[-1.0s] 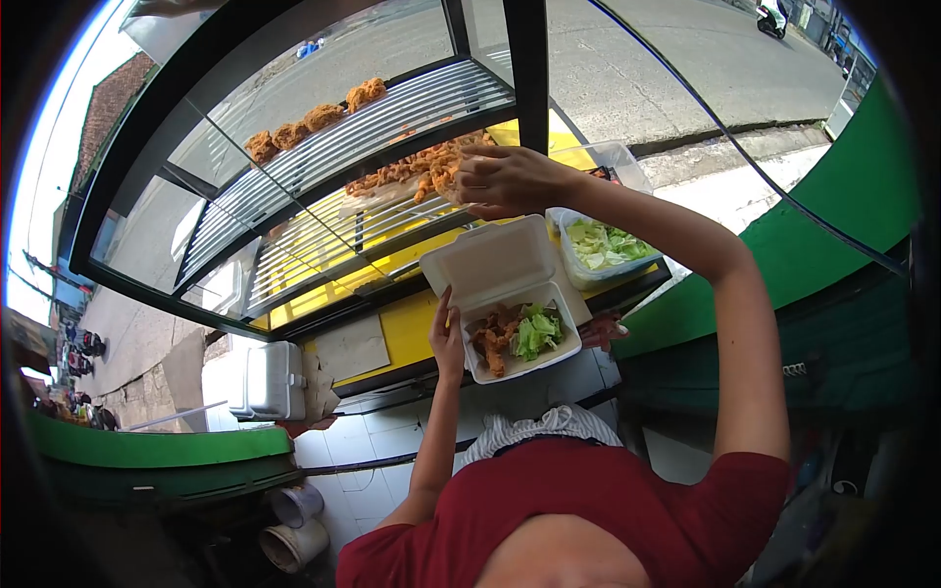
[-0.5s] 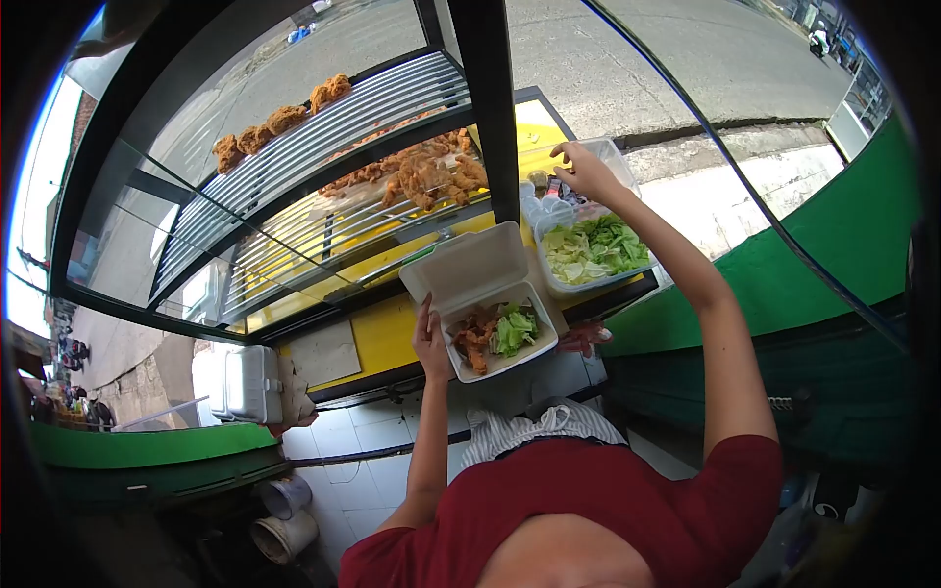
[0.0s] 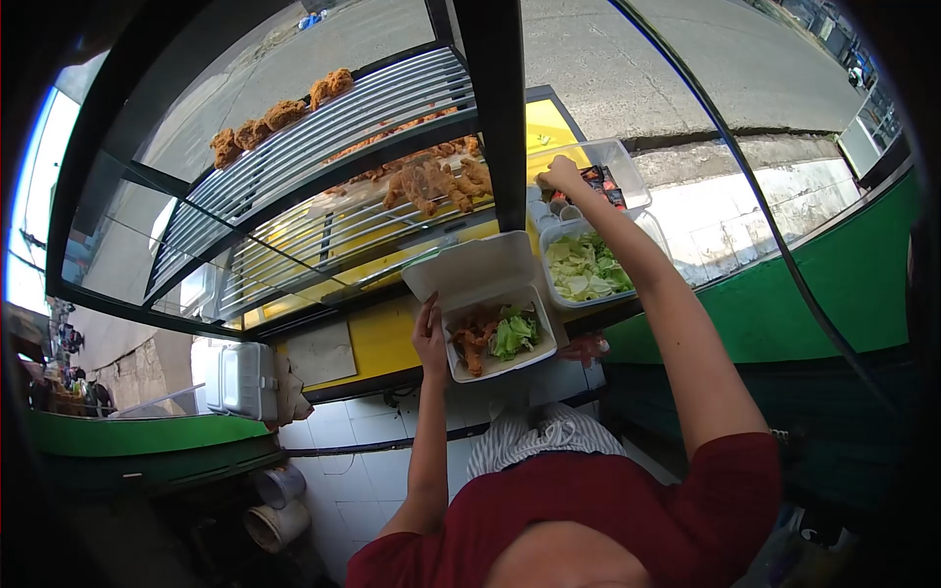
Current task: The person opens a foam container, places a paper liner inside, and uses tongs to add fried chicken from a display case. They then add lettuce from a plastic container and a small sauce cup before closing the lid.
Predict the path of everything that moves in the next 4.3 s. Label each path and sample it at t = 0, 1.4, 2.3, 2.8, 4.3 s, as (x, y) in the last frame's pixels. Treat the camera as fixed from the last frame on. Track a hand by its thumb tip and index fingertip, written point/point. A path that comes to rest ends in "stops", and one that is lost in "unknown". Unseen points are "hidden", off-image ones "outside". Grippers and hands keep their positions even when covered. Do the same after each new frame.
white foam clamshell container: (484, 309) (482, 308) (476, 312) (482, 338) (386, 406)
small plastic sauce cup: hidden (556, 195) (485, 359) (479, 368) hidden
left hand: (438, 310)/(434, 294) (439, 311)/(444, 303) (424, 319)/(407, 301) (417, 332)/(412, 314) (380, 438)/(348, 418)
right hand: (534, 179)/(551, 170) (547, 193)/(562, 177) (499, 366)/(483, 339) (486, 321)/(477, 310) (411, 411)/(409, 361)

